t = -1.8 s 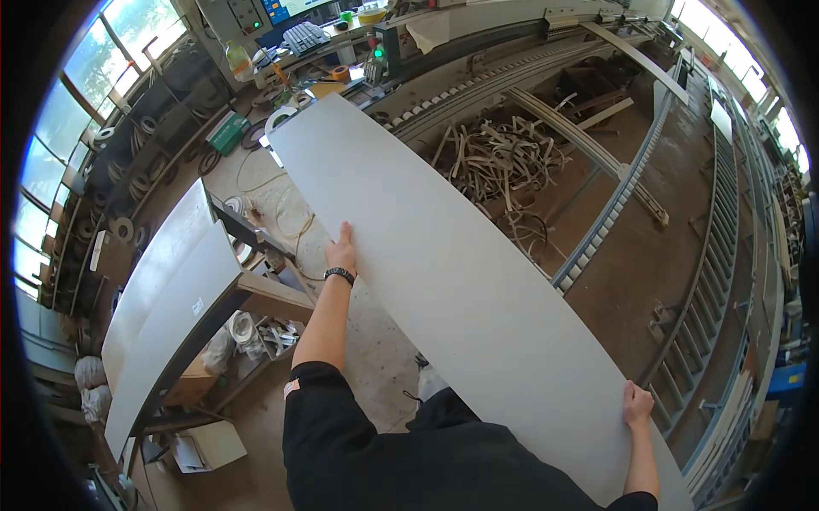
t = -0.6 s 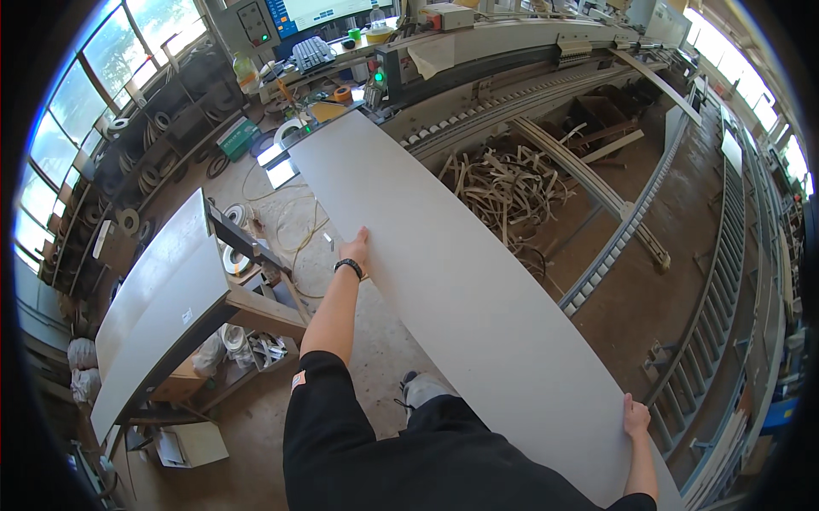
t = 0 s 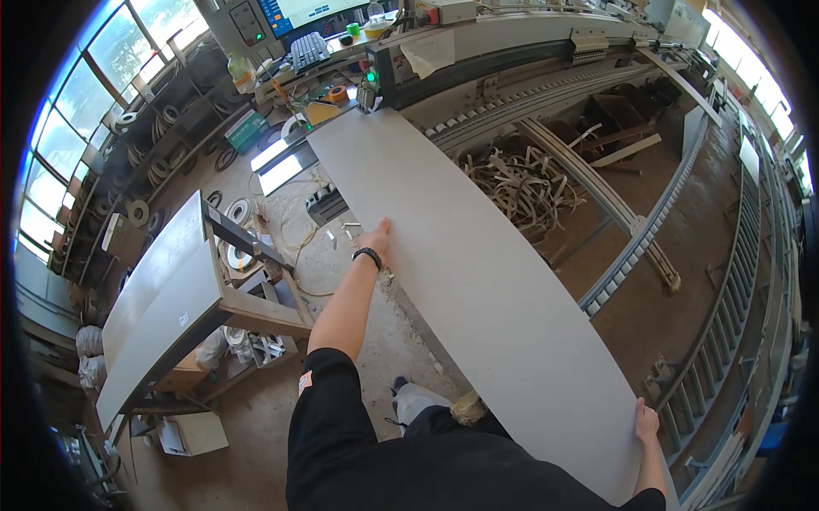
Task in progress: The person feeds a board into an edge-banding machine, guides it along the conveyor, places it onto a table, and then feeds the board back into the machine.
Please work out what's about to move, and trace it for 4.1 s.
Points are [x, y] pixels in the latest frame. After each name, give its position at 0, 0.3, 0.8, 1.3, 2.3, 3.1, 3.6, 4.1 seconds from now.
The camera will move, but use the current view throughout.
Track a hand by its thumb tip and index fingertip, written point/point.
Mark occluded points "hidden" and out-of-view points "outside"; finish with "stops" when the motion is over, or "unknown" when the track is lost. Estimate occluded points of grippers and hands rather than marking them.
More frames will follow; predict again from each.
long pale grey board: [484, 291] [499, 277] [546, 259] [728, 152] stops
long pale grey board with label: [154, 326] [154, 326] [154, 326] [154, 326] [154, 339] [230, 277] [271, 300] [280, 333]
left hand: [384, 219]/[382, 234] [399, 212]/[396, 228] [441, 187]/[437, 202] [462, 238]/[464, 239] [310, 447]/[308, 446] [179, 376]/[183, 364] [221, 375]/[218, 363] [252, 375]/[249, 368]
right hand: [641, 400]/[639, 418] [650, 389]/[647, 407] [671, 357]/[668, 372] [552, 365]/[560, 347] [237, 281]/[246, 284] [471, 139]/[480, 163] [634, 227]/[636, 240] [678, 314]/[684, 317]

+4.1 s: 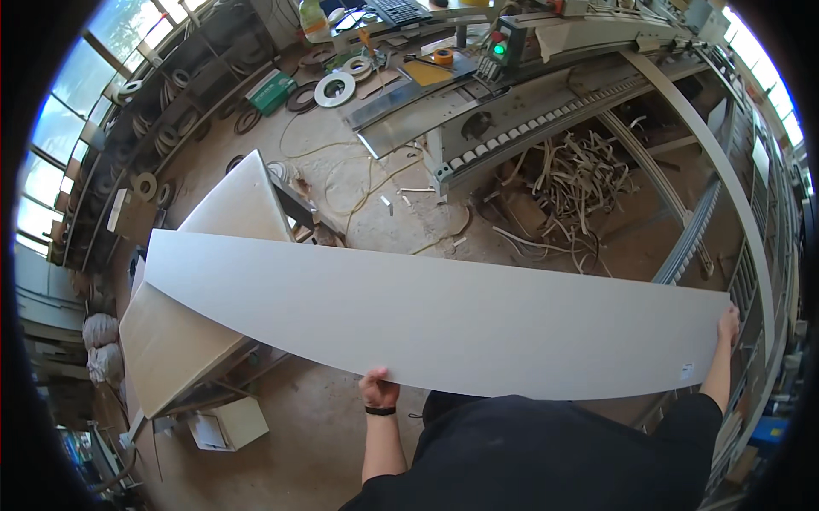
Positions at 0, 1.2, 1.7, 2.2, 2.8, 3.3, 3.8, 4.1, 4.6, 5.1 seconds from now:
long pale grey board with label: [454, 322] [483, 308] [492, 293] [534, 303] [606, 347] [597, 326] [562, 292] [603, 286] [611, 262] [622, 244]
left hand: [380, 371]/[378, 364] [418, 334]/[426, 329] [424, 300]/[431, 298] [475, 322]/[474, 320] [472, 258]/[476, 262] [467, 218]/[459, 225] unknown
right hand: [723, 297]/[724, 300] [570, 269]/[582, 285] [654, 302]/[658, 318] [654, 377]/[652, 394] [664, 411]/[661, 423] [664, 410]/[660, 424] [668, 391]/[664, 406] [673, 382]/[670, 399] [681, 369]/[680, 386] [692, 357]/[689, 374]

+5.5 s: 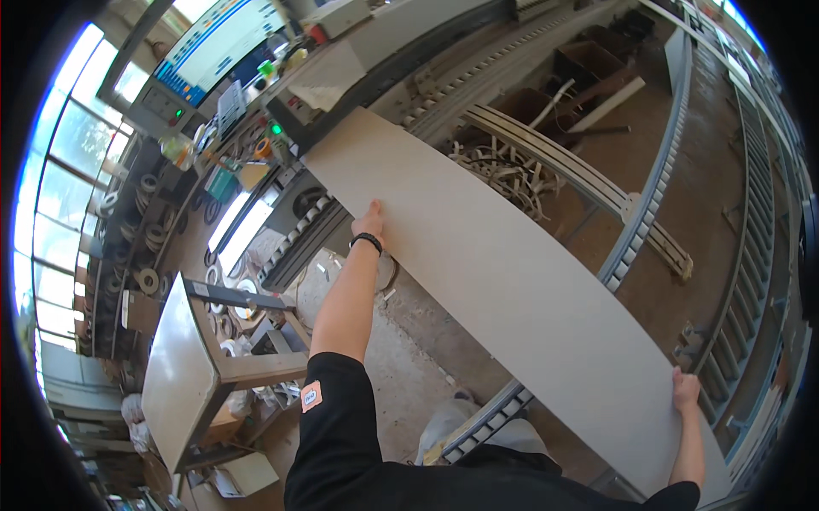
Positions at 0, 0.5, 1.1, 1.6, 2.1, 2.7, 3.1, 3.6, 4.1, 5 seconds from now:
long pale grey board with label: [512, 281] [583, 257] [655, 226] [668, 167] [668, 167] [668, 167] [668, 167] [668, 167] [668, 167] [680, 172]
grey roller support rail: [644, 215] [644, 215] [644, 215] [599, 241] [578, 188] [597, 163] [603, 147] [617, 36] stops
left hand: [374, 199]/[376, 213] [427, 174]/[433, 188] [441, 360]/[442, 356] [512, 369]/[489, 350] [467, 308]/[443, 300] [458, 306]/[426, 297] [494, 271]/[470, 254] [682, 250]/[679, 241] [667, 274]/[658, 276] [698, 101]/[688, 86]
right hand: [676, 371]/[678, 391] [693, 331]/[702, 319] [663, 308]/[674, 294] [647, 376]/[655, 361] [653, 405]/[653, 395] [682, 383]/[679, 377] [690, 392]/[683, 395] [719, 346]/[713, 349] [763, 251]/[760, 250] [766, 186]/[768, 180]

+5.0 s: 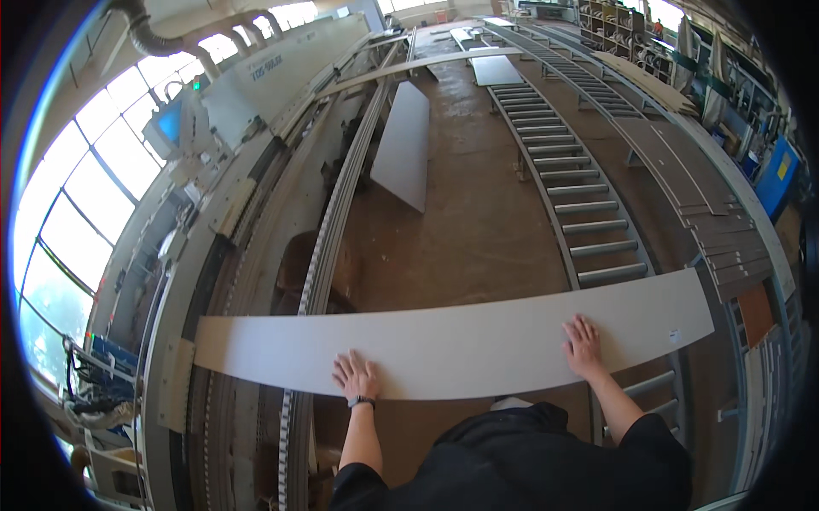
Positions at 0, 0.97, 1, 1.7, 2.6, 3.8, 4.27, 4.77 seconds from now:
long pale grey board with label: [461, 350] [459, 323] [461, 322] [457, 286] [459, 250] [467, 208] [484, 191] [493, 174]
left hand: [370, 364]/[347, 352] [375, 264]/[354, 257] [375, 257]/[355, 250] [379, 212]/[364, 206] [399, 183]/[384, 178] [364, 136]/[357, 138] [423, 118]/[417, 117] [448, 103]/[451, 101]
right hand: [566, 343]/[567, 325] [546, 262]/[544, 247] [546, 258]/[543, 243] [528, 216]/[527, 204] [509, 175]/[509, 163] [486, 133]/[486, 126] [480, 122]/[481, 117] [477, 114]/[478, 110]

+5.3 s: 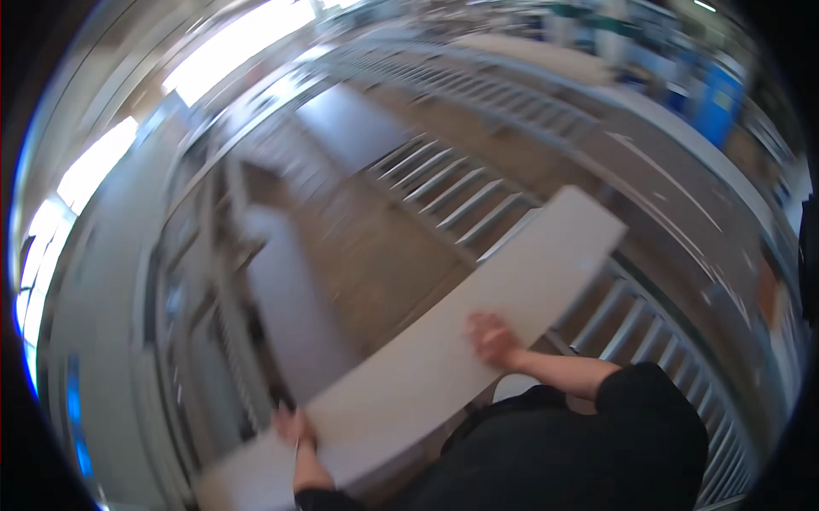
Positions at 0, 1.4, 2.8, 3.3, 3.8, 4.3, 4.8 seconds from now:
long pale grey board with label: [409, 377] [335, 298] [305, 223] [291, 216] [277, 209] [270, 200] [280, 188]
left hand: [298, 414]/[286, 407] [298, 336]/[277, 338] unknown
right hand: [480, 338]/[473, 327] [402, 254]/[390, 244] [353, 197]/[342, 193] [342, 178]/[333, 177] [336, 165]/[329, 166] [327, 154]/[321, 156] unknown

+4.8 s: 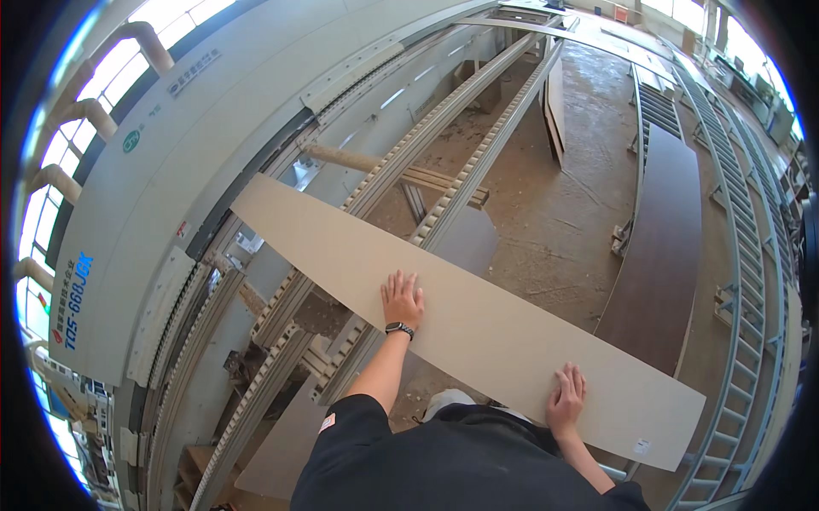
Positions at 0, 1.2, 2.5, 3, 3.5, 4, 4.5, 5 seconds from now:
long pale grey board with label: [473, 330] [521, 235] [569, 172] [565, 157] [576, 131] [586, 115] [584, 109] [580, 94]

